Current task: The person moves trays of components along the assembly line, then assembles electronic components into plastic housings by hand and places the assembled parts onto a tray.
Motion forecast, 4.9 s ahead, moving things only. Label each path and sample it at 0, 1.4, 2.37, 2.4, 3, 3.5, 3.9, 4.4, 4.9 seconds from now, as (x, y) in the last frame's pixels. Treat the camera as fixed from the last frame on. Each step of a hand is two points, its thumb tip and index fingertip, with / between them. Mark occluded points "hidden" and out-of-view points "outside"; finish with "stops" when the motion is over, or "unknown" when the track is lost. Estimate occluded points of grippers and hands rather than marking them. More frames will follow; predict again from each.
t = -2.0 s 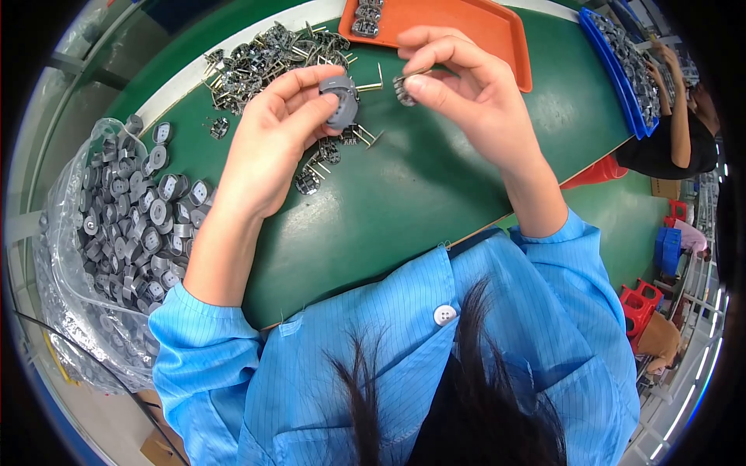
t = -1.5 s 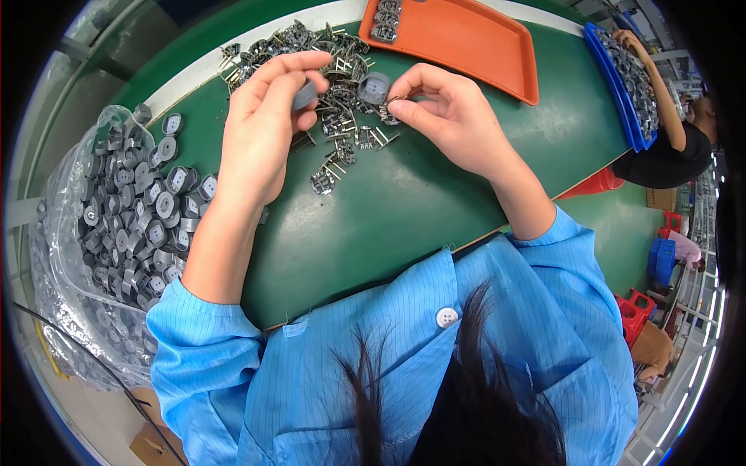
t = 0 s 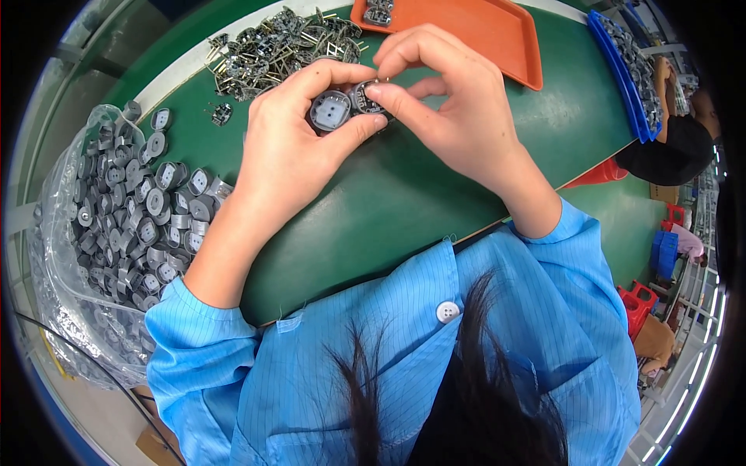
gray plastic housing: (367, 100) outside stops
gray plastic housing: (330, 111) (313, 68) (317, 77) (316, 80) (336, 99) (355, 104) (361, 104) (368, 111) (416, 2)
two-pin circuit board: (369, 97) outside stops
two-pin circuit board: (363, 126) (363, 126) (386, 104) (385, 104) (387, 168) (356, 101) (363, 103) (369, 111) (416, 0)
left hand: (379, 121)/(368, 82) (324, 69)/(317, 44) (337, 89)/(334, 55) (338, 88)/(332, 55) (357, 116)/(359, 79) (368, 118)/(352, 86) (372, 125)/(360, 78) (374, 126)/(376, 67) (325, 95)/(307, 47)
right hand: (376, 89)/(384, 76) (392, 43)/(399, 38) (397, 92)/(400, 79) (393, 94)/(396, 81) (395, 151)/(396, 133) (366, 97)/(375, 85) (370, 96)/(379, 88) (370, 118)/(370, 98) (419, 4)/(426, 1)

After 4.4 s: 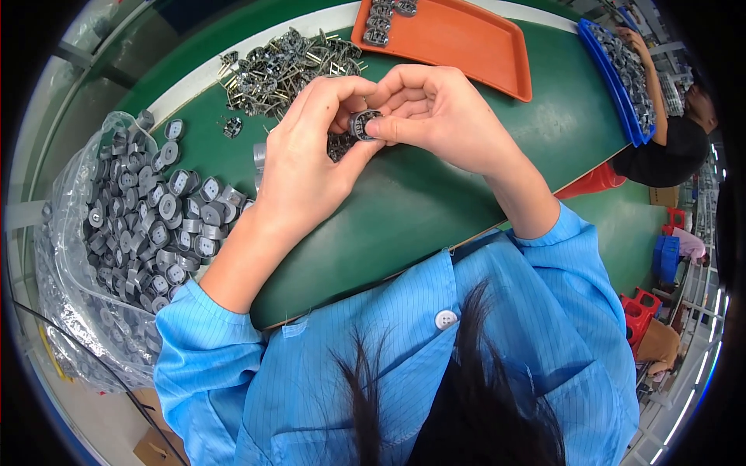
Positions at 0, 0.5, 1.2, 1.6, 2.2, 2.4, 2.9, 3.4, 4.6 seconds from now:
gray plastic housing: (365, 125) (410, 20) (404, 18) stops
gray plastic housing: hidden hidden (214, 125) (328, 100) (359, 121) (358, 125) (366, 128) (376, 124) (404, 29)
gray plastic housing: hidden hidden (203, 143) (292, 123) (331, 127) (329, 131) (335, 134) (341, 120) (320, 104)
two-pin circuit board: (366, 125) (410, 18) (404, 16) stops
two-pin circuit board: hidden hidden (356, 142) (391, 144) (361, 118) (359, 124) (366, 128) (371, 129) (404, 27)
left hand: (371, 139)/(371, 85) (326, 111)/(310, 66) (219, 137)/(213, 109) (334, 123)/(329, 76) (350, 134)/(354, 103) (353, 138)/(354, 109) (355, 149)/(356, 117) (322, 111)/(333, 107) (296, 92)/(319, 81)
right hand: (367, 131)/(367, 113) (414, 21)/(420, 18) (369, 121)/(354, 107) (401, 136)/(400, 120) (370, 110)/(368, 101) (366, 117)/(366, 105) (374, 129)/(376, 113) (379, 135)/(384, 123) (369, 104)/(371, 95)

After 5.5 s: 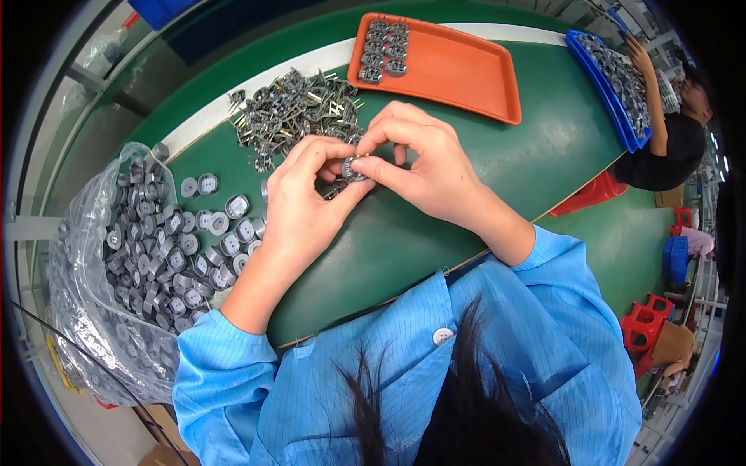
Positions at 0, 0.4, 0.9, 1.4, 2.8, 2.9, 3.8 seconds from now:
gray plastic housing: (353, 169) (356, 175) (367, 195) (402, 80) (394, 81) stops
gray plastic housing: hidden hidden hidden hidden (364, 154) (367, 150) (372, 167)
two-pin circuit board: (354, 168) (359, 174) (370, 194) (402, 79) (394, 79) stops
left hand: (364, 180)/(351, 154) (368, 188)/(355, 162) (369, 207)/(365, 187) (373, 202)/(375, 177) (342, 147)/(352, 147) (348, 153)/(353, 144) (366, 180)/(366, 152)
right hand: (364, 162)/(366, 153) (367, 174)/(369, 158) (376, 196)/(378, 182) (403, 79)/(412, 76) (384, 145)/(383, 141) (385, 136)/(384, 132) (380, 161)/(381, 151)

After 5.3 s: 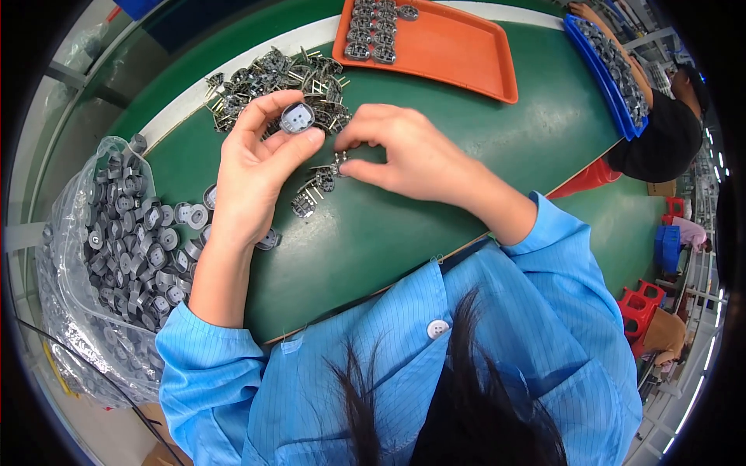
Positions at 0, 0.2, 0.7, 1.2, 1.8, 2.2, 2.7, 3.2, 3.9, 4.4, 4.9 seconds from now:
gray plastic housing: (296, 118) (321, 134) (344, 149) (361, 163) (409, 27) (409, 24) stops
gray plastic housing: hidden hidden (214, 197) (214, 197) (215, 197) (213, 174) (313, 253) (329, 136) (362, 203) (349, 148) (352, 131)
gray plastic housing: hidden hidden hidden hidden hidden (199, 195) (239, 180) (293, 162) (331, 210) (322, 174) (312, 144)
two-pin circuit board: (339, 164) (373, 139) (344, 148) (363, 161) (409, 26) (409, 23) stops
two-pin circuit board: hidden hidden hidden hidden hidden hidden (342, 159) (350, 156) (361, 153) (390, 134) (384, 129)
left hand: (309, 123)/(304, 96) (338, 151)/(322, 112) (355, 164)/(348, 131) (363, 174)/(367, 141) (211, 210)/(206, 186) (210, 187)/(203, 166) (294, 225)/(308, 232) (290, 122)/(308, 128) (354, 220)/(362, 190) (316, 152)/(331, 130) (339, 157)/(338, 124)
right hand: (349, 167)/(347, 151) (380, 135)/(384, 128) (355, 145)/(358, 130) (366, 157)/(366, 138) (410, 26)/(417, 23) (394, 26)/(396, 21) (366, 161)/(362, 148) (368, 164)/(354, 142) (370, 170)/(368, 145) (434, 117)/(428, 105) (393, 132)/(387, 115)

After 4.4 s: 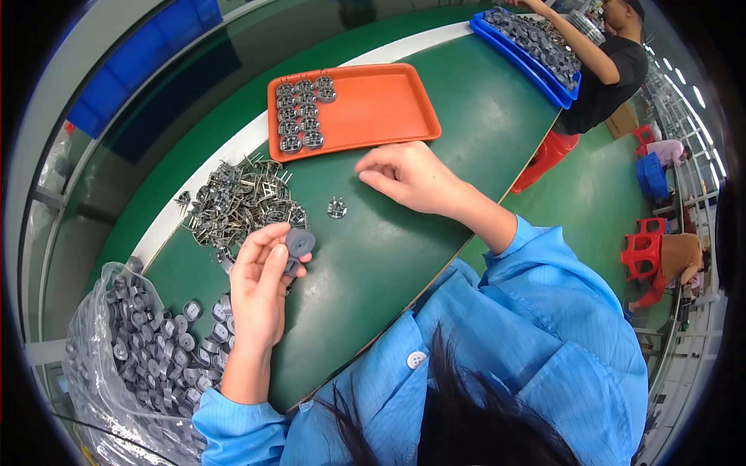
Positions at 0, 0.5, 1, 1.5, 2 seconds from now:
gray plastic housing: (300, 242) (299, 226) (300, 239) (307, 237) (327, 107)
gray plastic housing: (289, 264) (274, 241) (281, 247) (287, 248) (280, 248)
two-pin circuit board: (337, 209) (329, 206) (303, 231) (313, 228) (330, 102)
left hand: (278, 250)/(285, 226) (299, 246)/(289, 218) (302, 249)/(289, 224) (302, 244)/(294, 222) (266, 241)/(271, 233)
right hand: (368, 180)/(360, 171) (337, 207)/(328, 194) (308, 230)/(305, 222) (317, 233)/(310, 218) (331, 108)/(338, 98)

